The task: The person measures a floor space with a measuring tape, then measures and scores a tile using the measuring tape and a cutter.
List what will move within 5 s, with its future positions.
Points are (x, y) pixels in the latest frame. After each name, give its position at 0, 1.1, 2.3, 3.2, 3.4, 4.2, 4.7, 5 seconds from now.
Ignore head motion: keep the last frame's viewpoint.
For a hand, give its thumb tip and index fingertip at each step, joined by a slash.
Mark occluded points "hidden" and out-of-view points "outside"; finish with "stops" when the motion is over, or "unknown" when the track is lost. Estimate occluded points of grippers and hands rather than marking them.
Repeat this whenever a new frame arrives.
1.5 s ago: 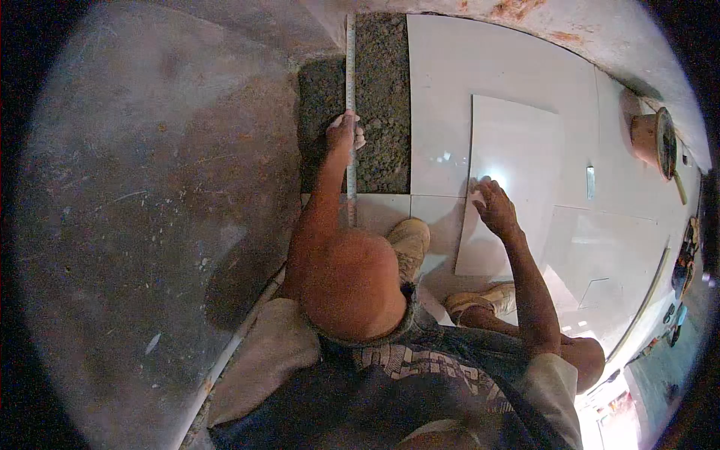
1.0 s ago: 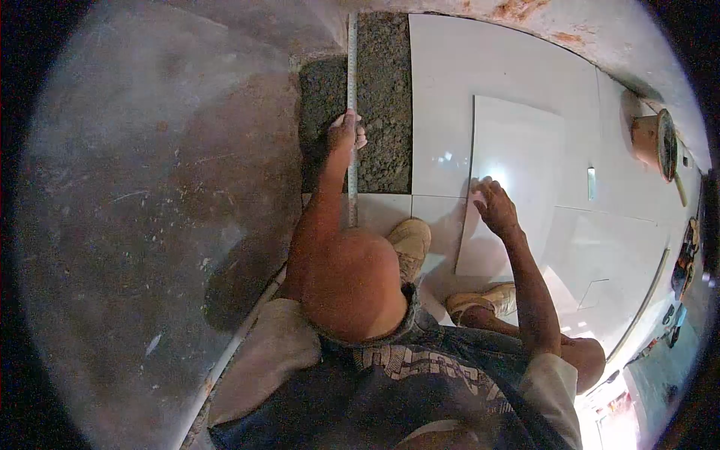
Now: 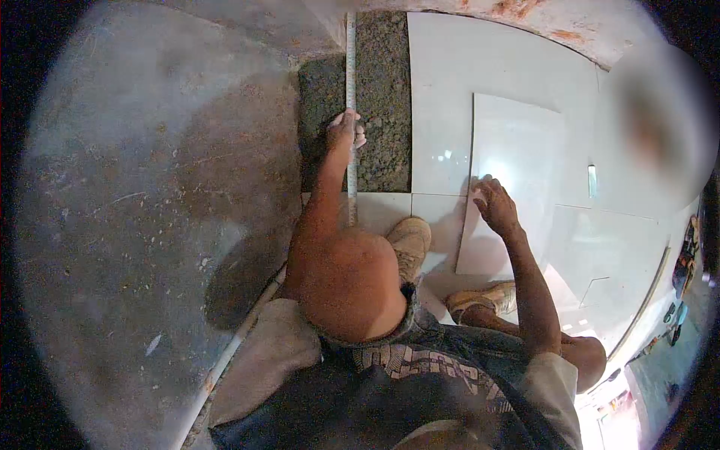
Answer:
metal measuring tape strip: (350, 118) (492, 105) (508, 88) (588, 54) (537, 42) (609, 149) (589, 180) (551, 205)
small silver cutter blade: (593, 181) (593, 181) (578, 165) (599, 156) (615, 155) (628, 165) (582, 201) (561, 216)
left hand: (347, 107)/(357, 116) (528, 71)/(519, 82) (528, 84)/(513, 93) unknown
right hand: (477, 201)/(479, 189) (607, 185)/(610, 172) (573, 176)/(574, 173) (594, 150)/(591, 133) (600, 144)/(605, 132) (620, 171)/(620, 164) (598, 186)/(595, 182) (553, 215)/(557, 211)

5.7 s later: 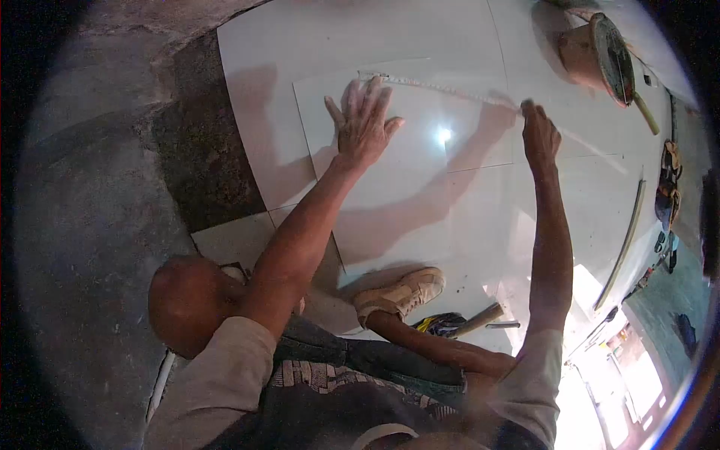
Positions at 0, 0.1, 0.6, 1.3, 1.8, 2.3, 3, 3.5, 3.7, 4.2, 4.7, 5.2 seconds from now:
metal measuring tape strip: (501, 102) (503, 93) (497, 88) (499, 69) (500, 71) (515, 73) (500, 80) (501, 70) stops
small silver cutter blade: (464, 135) (466, 126) (472, 84) hidden hidden (446, 151) (465, 118) (454, 80) stops
left hand: (401, 125)/(389, 90) (400, 122)/(384, 87) (403, 118)/(385, 84) (402, 115)/(384, 79) (406, 116)/(390, 80) (402, 118)/(390, 84) (401, 118)/(384, 80) stops
right hand: (530, 116)/(525, 105) (522, 98)/(519, 83) (453, 88)/(455, 75) (459, 68)/(458, 59) (450, 74)/(455, 63) (433, 148)/(445, 146) (452, 110)/(453, 108) (438, 71)/(439, 82) stops

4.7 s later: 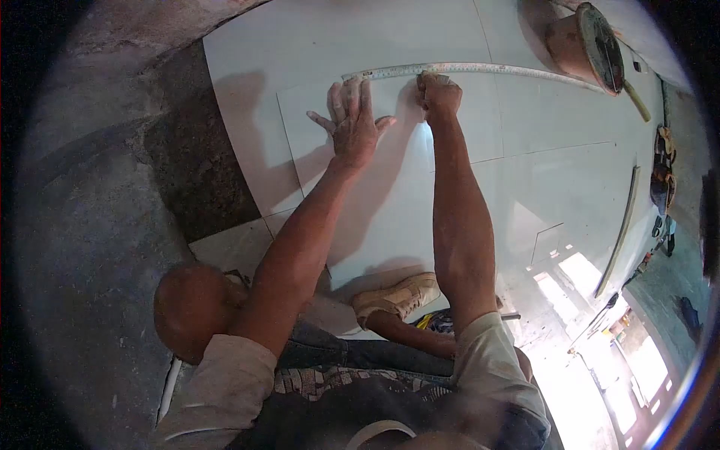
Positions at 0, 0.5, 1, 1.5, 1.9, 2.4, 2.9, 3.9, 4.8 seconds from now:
metal measuring tape strip: (480, 67) (483, 68) (481, 68) (477, 67) (476, 68) (468, 67) (462, 67) (450, 66) (454, 67)
small silver cutter blade: (438, 80) (440, 80) (439, 80) (434, 123) (381, 71) (362, 86) (371, 84) (369, 46) (333, 80)
left hand: (393, 122)/(364, 83) (393, 122)/(366, 82) (393, 122)/(365, 83) (394, 123)/(365, 85) (387, 119)/(365, 85) (370, 112)/(369, 90) (379, 117)/(360, 89) (393, 123)/(357, 78) (381, 114)/(353, 84)
right hand: (421, 74)/(422, 83) (420, 75)/(424, 82) (422, 74)/(424, 83) (438, 112)/(437, 104) (373, 70)/(381, 80) (340, 96)/(367, 92) (358, 85)/(375, 89) (345, 59)/(352, 47) (334, 86)/(334, 66)

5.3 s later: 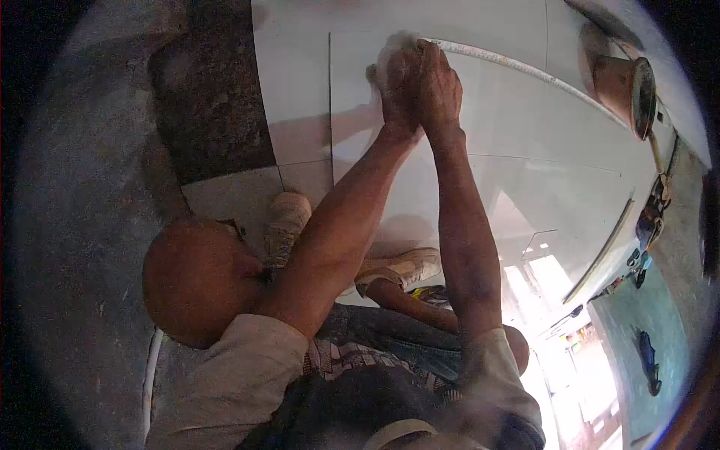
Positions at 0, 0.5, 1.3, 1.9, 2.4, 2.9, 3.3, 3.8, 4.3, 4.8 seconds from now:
metal measuring tape strip: (531, 71) (529, 70) (527, 69) (524, 76) (522, 85) (521, 87) (527, 88) (524, 103) stops
small silver cutter blade: (416, 48) (410, 41) (404, 45) (407, 46) (407, 42) (462, 49) (519, 82) (417, 47) (415, 46) (411, 47)
left hand: (389, 61)/(413, 45) (439, 72)/(426, 49) (436, 78)/(429, 53) (373, 60)/(407, 44) (432, 78)/(416, 51) (434, 89)/(427, 51) (431, 134)/(436, 103) (387, 48)/(376, 27) (402, 37)/(384, 31) (397, 37)/(377, 30)
right hand: (409, 63)/(420, 45) (397, 62)/(415, 48) (391, 57)/(410, 46) (390, 60)/(410, 49) (384, 59)/(408, 46) (455, 56)/(470, 44) (496, 101)/(508, 79) (416, 57)/(430, 44) (411, 61)/(424, 46) (407, 59)/(419, 43)

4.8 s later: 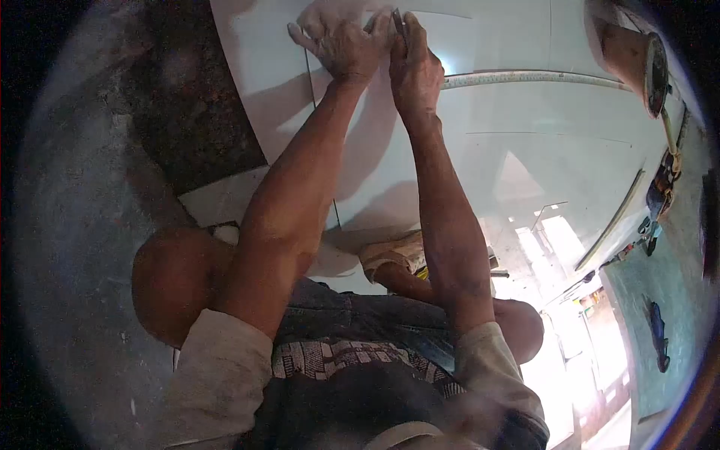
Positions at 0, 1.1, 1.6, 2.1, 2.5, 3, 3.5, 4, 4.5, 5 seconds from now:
metal measuring tape strip: (529, 75) (529, 75) (529, 75) (529, 75) (529, 75) (529, 75) (529, 75) (529, 75) (549, 79) (534, 98)
small silver cutter blade: (398, 22) (394, 22) (392, 24) (390, 22) (390, 26) (388, 28) (557, 63) (529, 120) (509, 93) (477, 133)
left hand: (382, 12)/(358, 7) (380, 13)/(358, 7) (380, 14)/(357, 8) (374, 14)/(352, 8) (373, 11)/(351, 7) (371, 18)/(349, 13) (362, 23)/(350, 7) (340, 113)/(312, 101) (352, 145)/(314, 127) (377, 143)/(361, 127)
right hand: (396, 37)/(407, 17) (392, 41)/(406, 14) (390, 41)/(405, 16) (387, 43)/(402, 17) (386, 44)/(400, 18) (386, 47)/(399, 20) (529, 77)/(551, 57) (498, 118)/(510, 104) (472, 81)/(493, 84) (463, 121)/(469, 108)

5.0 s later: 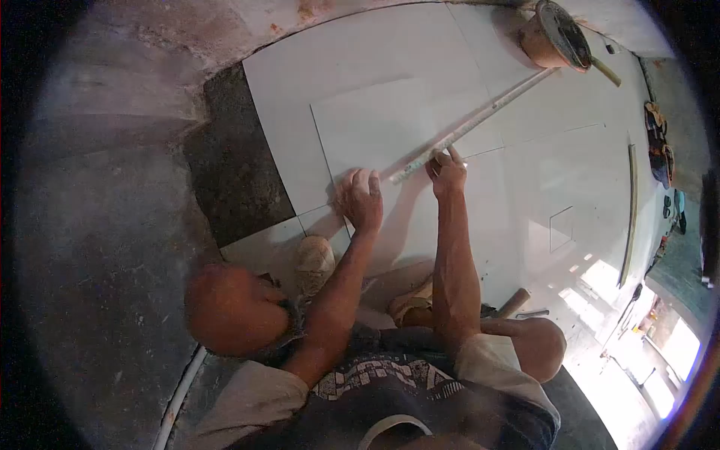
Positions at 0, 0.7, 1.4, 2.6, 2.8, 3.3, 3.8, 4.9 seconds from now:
metal measuring tape strip: (484, 114) (498, 110) (493, 148) (396, 209) (393, 212) (396, 210) (396, 205) (406, 205)
small silver cutter blade: (453, 159) (460, 146) (456, 153) (413, 190) (409, 196) (410, 194) (412, 198) (420, 189)
left hand: (376, 178)/(364, 171) (401, 182)/(391, 153) (390, 152)/(374, 140) (368, 121)/(354, 110) (368, 124)/(356, 108) (363, 123)/(359, 110) (366, 120)/(359, 105) (377, 118)/(369, 98)
right hand: (438, 152)/(441, 143) (431, 129)/(445, 126) (439, 145)/(456, 146) (387, 201)/(397, 184) (384, 216)/(394, 194) (388, 211)/(391, 197) (392, 212)/(393, 198) (399, 202)/(401, 189)

